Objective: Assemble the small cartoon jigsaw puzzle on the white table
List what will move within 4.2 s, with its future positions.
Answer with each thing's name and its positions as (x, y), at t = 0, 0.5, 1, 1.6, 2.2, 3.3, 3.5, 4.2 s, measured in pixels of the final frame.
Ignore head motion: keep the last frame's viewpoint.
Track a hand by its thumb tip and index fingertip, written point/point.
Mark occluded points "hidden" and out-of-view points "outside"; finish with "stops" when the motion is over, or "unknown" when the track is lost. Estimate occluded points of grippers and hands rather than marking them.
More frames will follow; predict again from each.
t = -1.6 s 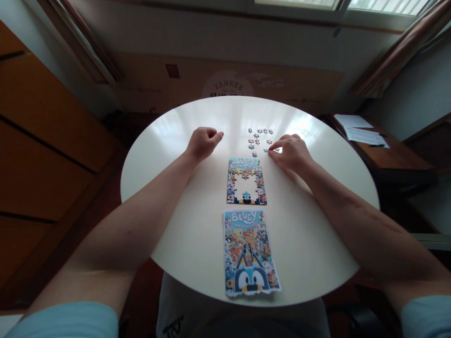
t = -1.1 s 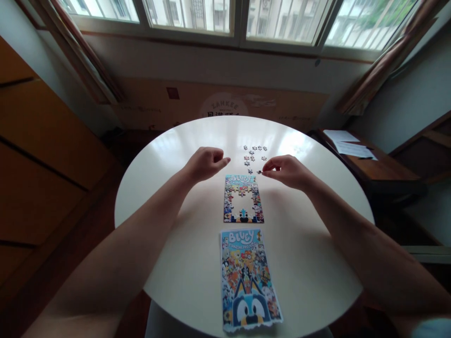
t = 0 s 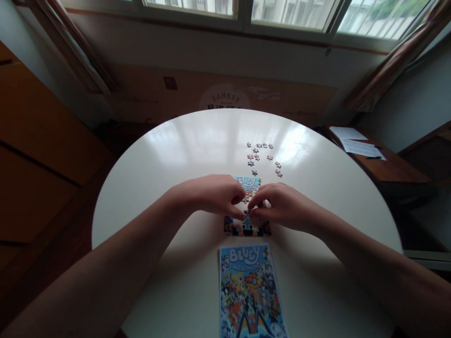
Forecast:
left hand: (241, 217)/(229, 209) (242, 221)/(232, 213) (243, 220)/(231, 212) (240, 215)/(228, 206) (239, 216)/(229, 207) (233, 176)/(215, 177) (232, 172)/(213, 172) (224, 158)/(208, 164)
right hand: (255, 213)/(249, 215) (255, 217)/(250, 219) (255, 218)/(250, 221) (256, 219)/(250, 223) (256, 221)/(251, 226) (257, 217)/(254, 222) (258, 217)/(255, 223) (265, 180)/(262, 180)

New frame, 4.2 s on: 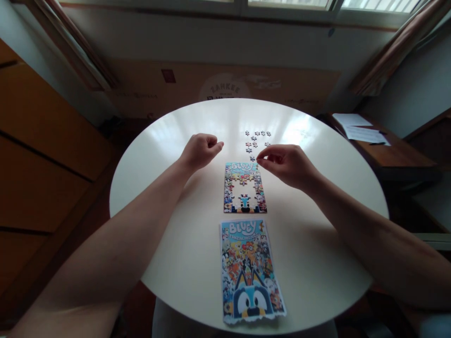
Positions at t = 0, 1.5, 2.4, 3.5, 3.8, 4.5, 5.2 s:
small dark jigsaw piece: (252, 158) (252, 158) (257, 160) (270, 162) (271, 164) (253, 170) (249, 171)
left hand: (222, 145)/(206, 150) (204, 132)/(202, 146) (211, 136)/(201, 148) (219, 139)/(209, 148) (221, 140)/(210, 149) (252, 171)/(246, 178) (251, 172)/(245, 179)
right hand: (259, 162)/(257, 163) (289, 131)/(290, 147) (263, 159)/(257, 159) (273, 164)/(274, 161) (274, 164)/(276, 163) (257, 171)/(255, 170) (261, 167)/(257, 164)

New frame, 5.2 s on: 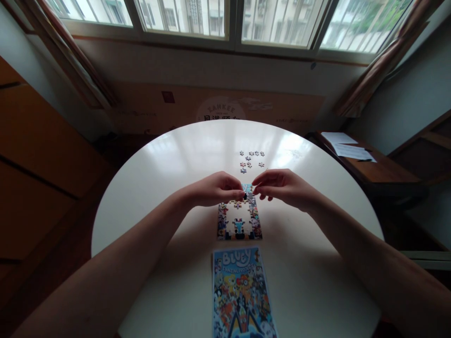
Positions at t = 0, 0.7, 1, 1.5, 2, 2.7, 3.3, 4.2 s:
small dark jigsaw piece: (245, 196) (245, 201) (242, 209) (234, 221) (232, 224) (227, 228) stops
left hand: (247, 198)/(241, 204) (246, 203)/(242, 206) (238, 214)/(235, 215) (231, 222)/(229, 225) (231, 226)/(230, 227) (222, 224)/(218, 217) (227, 228)/(222, 221) (228, 227)/(222, 218)
right hand: (256, 192)/(252, 188) (253, 206)/(251, 198) (248, 214)/(247, 210) (242, 224)/(241, 223) (242, 228)/(238, 233) (241, 232)/(235, 237) (240, 233)/(235, 237) (255, 213)/(245, 217)

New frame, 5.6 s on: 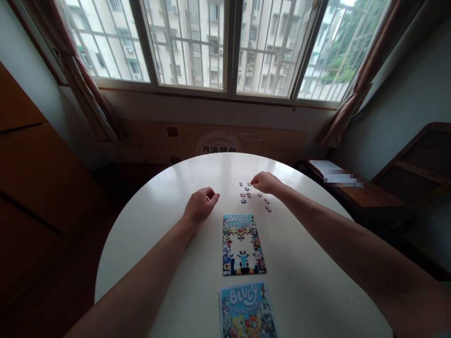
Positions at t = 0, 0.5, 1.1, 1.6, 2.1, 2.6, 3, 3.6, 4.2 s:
small dark jigsaw piece: (256, 185) (256, 185) (256, 185) (255, 183) (258, 174) (255, 222) (255, 224) (254, 223) (256, 214)
left hand: (219, 195)/(214, 201) (217, 194)/(215, 200) (218, 194)/(215, 198) (219, 192)/(215, 197) (220, 192)/(216, 196) (251, 220)/(247, 221) (252, 227)/(248, 229) (253, 226)/(247, 228) (256, 217)/(252, 220)
right hand: (255, 185)/(251, 186) (246, 181)/(249, 180) (257, 177)/(260, 177) (256, 187)/(256, 183) (260, 177)/(258, 174) (256, 229)/(246, 207) (259, 229)/(250, 204) (260, 229)/(257, 225) (255, 223)/(256, 221)

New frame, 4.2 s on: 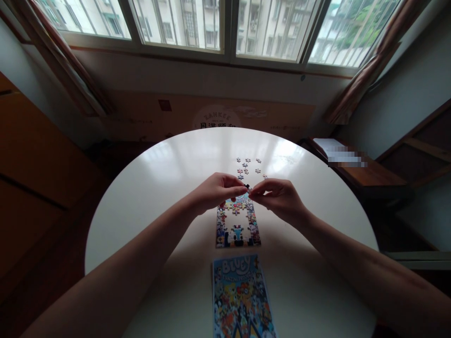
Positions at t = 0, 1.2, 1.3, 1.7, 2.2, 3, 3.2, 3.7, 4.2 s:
small dark jigsaw piece: (248, 188) (248, 200) (248, 202) (246, 209) (250, 221) (245, 234) stops
left hand: (250, 192)/(246, 195) (248, 200)/(244, 204) (247, 202)/(242, 207) (248, 209)/(242, 212) (247, 212)/(233, 215) (237, 233)/(228, 224) (237, 234)/(228, 224) (236, 234)/(227, 224) (229, 213)/(214, 205)
right hand: (249, 198)/(250, 197) (249, 209)/(250, 203) (250, 209)/(250, 205) (251, 213)/(247, 215) (254, 226)/(251, 227) (254, 238)/(249, 242) (254, 239)/(248, 241) (258, 233)/(249, 240) (262, 222)/(259, 225)

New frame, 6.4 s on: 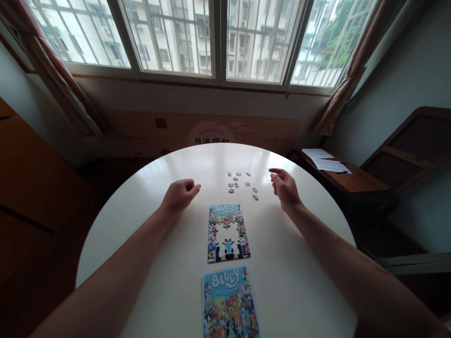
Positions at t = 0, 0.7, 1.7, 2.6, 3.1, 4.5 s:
small blue patterned jigsaw piece: (231, 191) (231, 191) (231, 191) (246, 197) (248, 202) (238, 212)
left hand: (199, 186)/(188, 195) (204, 190)/(192, 197) (203, 190)/(192, 197) (205, 190)/(194, 197) (209, 191)/(197, 198) (238, 217)/(235, 225)
right hand: (271, 173)/(269, 172) (248, 194)/(243, 191) (252, 186)/(249, 180) (247, 200)/(248, 196) (252, 202)/(252, 202) (245, 217)/(241, 211)

